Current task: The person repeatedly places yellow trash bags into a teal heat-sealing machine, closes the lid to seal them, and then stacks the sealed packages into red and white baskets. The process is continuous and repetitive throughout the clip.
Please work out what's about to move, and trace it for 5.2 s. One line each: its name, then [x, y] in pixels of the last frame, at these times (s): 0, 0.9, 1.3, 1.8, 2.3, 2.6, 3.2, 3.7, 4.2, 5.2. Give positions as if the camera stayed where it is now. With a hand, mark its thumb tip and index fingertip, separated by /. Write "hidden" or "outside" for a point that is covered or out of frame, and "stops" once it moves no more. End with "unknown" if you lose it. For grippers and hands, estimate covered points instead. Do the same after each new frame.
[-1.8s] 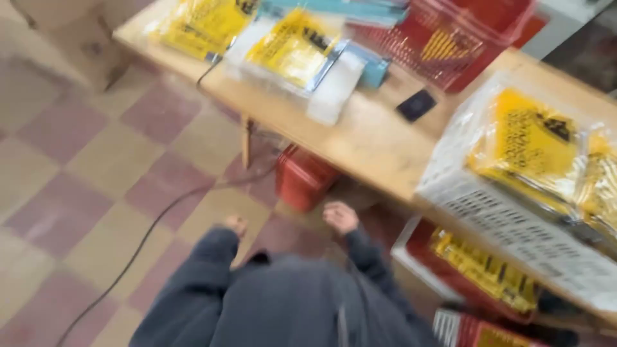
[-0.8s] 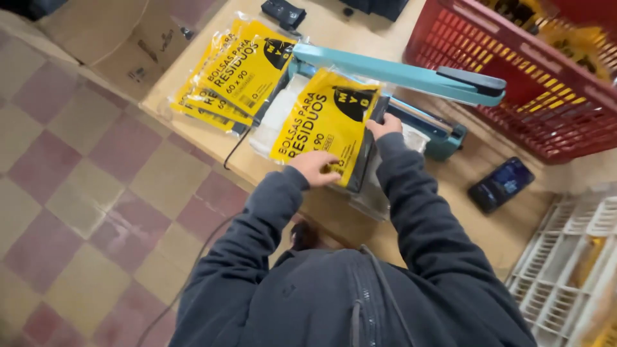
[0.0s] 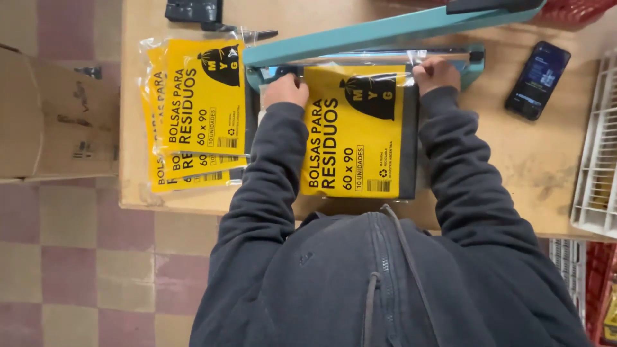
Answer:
teal heat sealer: [376, 40] [376, 40] [368, 56] [361, 64] [360, 65] [359, 67] [364, 63] [373, 48] [373, 43] [373, 43]
yellow trash bag package: [359, 130] [362, 130] [362, 131] [361, 134] [357, 127] [359, 123] [359, 123] [359, 123] [351, 120] [524, 165]
yellow trash bag package: [207, 96] [207, 96] [207, 96] [207, 96] [207, 96] [207, 96] [216, 111] [211, 99] [201, 87] [353, 145]
left hand: [302, 84]/[298, 89] [299, 89]/[297, 74] [295, 82]/[291, 79] [307, 86]/[296, 89] [312, 93]/[304, 97] [313, 91]/[304, 96] [174, 110]/[156, 113] [177, 89]/[169, 97] [142, 76]/[142, 82] [289, 133]/[286, 139]
right hand: [419, 67]/[418, 71] [401, 46]/[402, 47] [370, 22]/[384, 34] [361, 34]/[385, 39] [360, 45]/[389, 49] [361, 47]/[390, 49] [369, 45]/[394, 51] [387, 30]/[388, 34] [388, 120]/[412, 107] [433, 123]/[438, 115]

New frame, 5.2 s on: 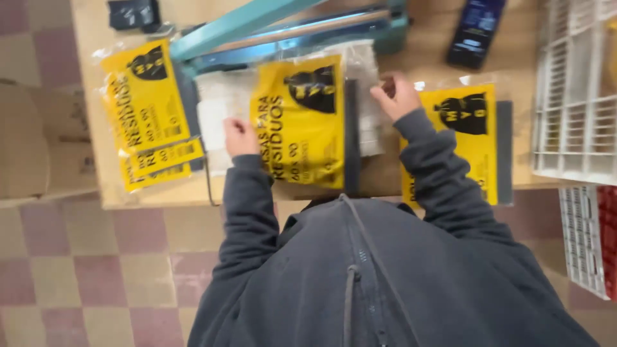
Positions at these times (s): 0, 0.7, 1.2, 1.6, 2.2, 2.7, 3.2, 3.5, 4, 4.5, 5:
teal heat sealer: [284, 24] [284, 24] [303, 10] [312, 36] [316, 36] [307, 37] [283, 14] stops
yellow trash bag package: [304, 123] [308, 106] [303, 102] [295, 108] [295, 105] [295, 105] [290, 99] [296, 99] [434, 134] [471, 125] [471, 125]
yellow trash bag package: [149, 94] [149, 94] [149, 94] [149, 94] [172, 102] [156, 100] [82, 99] [141, 118] [97, 106] [285, 112] [301, 102]
left hand: [241, 120]/[239, 127] [244, 66]/[242, 65] [246, 67]/[238, 62] [248, 93]/[244, 94] [119, 90]/[108, 102] [99, 84]/[104, 89] [21, 97]/[26, 105] [85, 108]/[93, 118] [52, 97]/[54, 103] [212, 87]/[212, 88] [237, 71]/[240, 68]
right hand: [375, 88]/[382, 80] [357, 30]/[360, 33] outside [321, 5]/[328, 9] [327, 5]/[329, 13] outside/[331, 5] [307, 66]/[315, 21] [335, 86]/[357, 73] [470, 133]/[501, 118] [334, 96]/[340, 79] [347, 35]/[352, 37]

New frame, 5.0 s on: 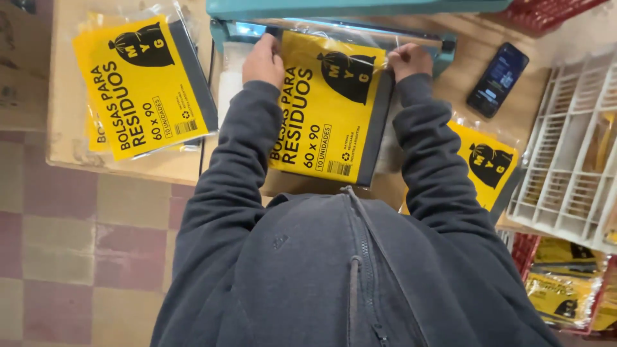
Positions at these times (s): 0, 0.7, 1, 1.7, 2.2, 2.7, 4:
teal heat sealer: [342, 14] [342, 14] [351, 12] [346, 30] [339, 29] [343, 21] [364, 28]
yellow trash bag package: [330, 106] [327, 101] [332, 99] [323, 101] [323, 101] [323, 101] [445, 164]
yellow trash bag package: [145, 87] [145, 87] [145, 87] [145, 87] [163, 98] [139, 69] [340, 143]
left hand: [273, 55]/[277, 53] [278, 54]/[278, 36] [277, 51]/[271, 36] [197, 93]/[190, 93] [101, 79]/[99, 93] [77, 52]/[83, 70] [232, 126]/[240, 121]
right hand: [390, 54]/[392, 57] [373, 30]/[368, 26] outside [374, 2]/[377, 17] [366, 1]/[370, 19] outside/[381, 5] [470, 171]/[491, 167]

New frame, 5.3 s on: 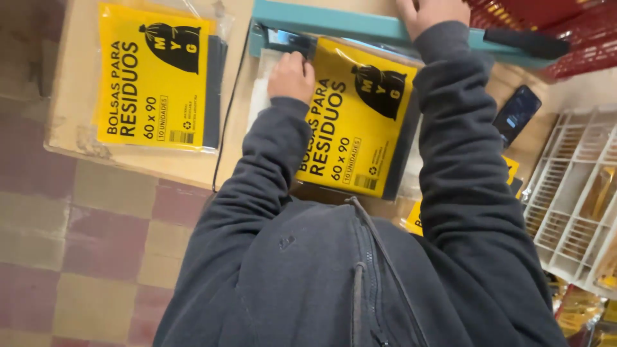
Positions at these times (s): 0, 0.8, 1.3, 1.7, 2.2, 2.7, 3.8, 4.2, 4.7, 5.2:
teal heat sealer: [395, 31] [379, 53] [384, 62] [369, 50] [374, 34] [374, 34] [374, 34] [374, 34] hidden hidden
yellow trash bag package: [357, 118] [353, 123] [353, 123] [353, 123] [349, 120] [409, 166] [406, 215] stops
yellow trash bag package: [162, 79] [176, 84] [159, 87] [154, 71] [127, 59] [303, 140] [343, 129] [352, 118] [348, 120] [350, 125]
left hand: [307, 63]/[302, 67] [124, 64]/[101, 73] [100, 60]/[98, 70] [117, 53]/[105, 45] [73, 78]/[51, 76] [233, 157]/[192, 114] [293, 56]/[290, 61] [299, 55]/[296, 56] [307, 65]/[313, 48] [306, 60]/[301, 50]
right hand: outside/[416, 6] [412, 26]/[406, 44] [412, 25]/[413, 43] [398, 22]/[402, 34] [388, 124]/[418, 122] [439, 183]/[440, 176] [406, 81]/[407, 85] [426, 71]/[426, 75] unknown

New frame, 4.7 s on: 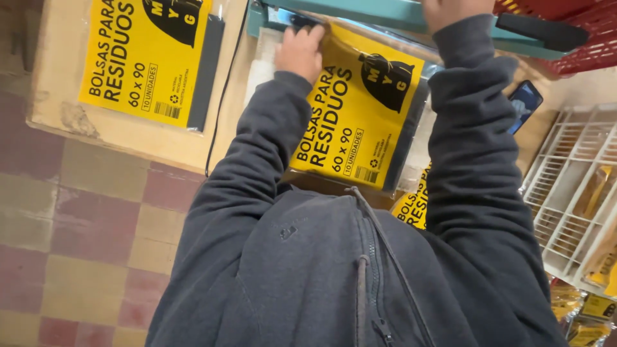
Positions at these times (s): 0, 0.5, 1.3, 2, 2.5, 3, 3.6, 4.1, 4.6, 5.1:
teal heat sealer: hidden hidden [379, 43] [377, 44] [385, 29] [398, 23] stops
yellow trash bag package: [357, 108] [358, 113] [353, 112] [353, 112] [353, 112] [356, 111] [432, 182] [490, 180] stops
yellow trash bag package: [149, 58] [149, 58] [161, 57] [146, 48] [48, 3] [100, 75] [341, 135] [347, 126] [356, 107] [355, 106]
left hand: [315, 48]/[322, 30] [315, 42]/[311, 31] [119, 32]/[87, 32] [91, 21]/[91, 29] outside outside/[2, 103] [242, 124]/[239, 124] [299, 81]/[288, 85] [298, 37]/[296, 33] [303, 29]/[300, 27]

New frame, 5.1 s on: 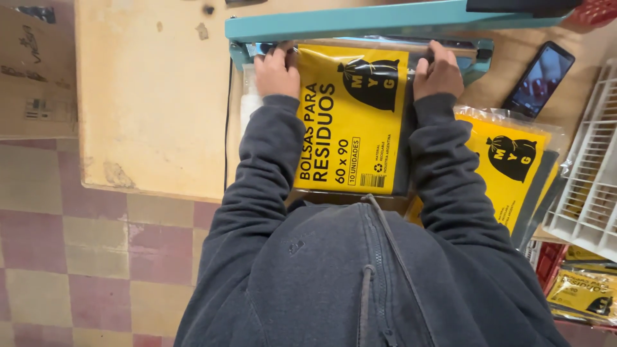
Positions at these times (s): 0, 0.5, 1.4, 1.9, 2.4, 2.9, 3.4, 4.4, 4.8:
teal heat sealer: [376, 24] [379, 27] [361, 46] [364, 47] [368, 35] stops
yellow trash bag package: [352, 118] [353, 117] [350, 111] [350, 118] [355, 122] [351, 119] [432, 160] [546, 222] [481, 177]
left hand: [290, 54]/[288, 52] [290, 53]/[280, 62] [310, 94]/[296, 103] [318, 98]/[300, 88] [319, 91]/[294, 74] [325, 99]/[307, 88] [372, 150]/[361, 150] [612, 191]/[601, 194] [450, 207]/[427, 186]
right hand: [426, 58]/[430, 44] outside/[397, 6] [395, 10]/[394, 37] [395, 12]/[393, 35] [398, 27]/[400, 11] [386, 135]/[424, 111] [478, 164]/[482, 161] [602, 201]/[610, 191] [508, 188]/[537, 172]

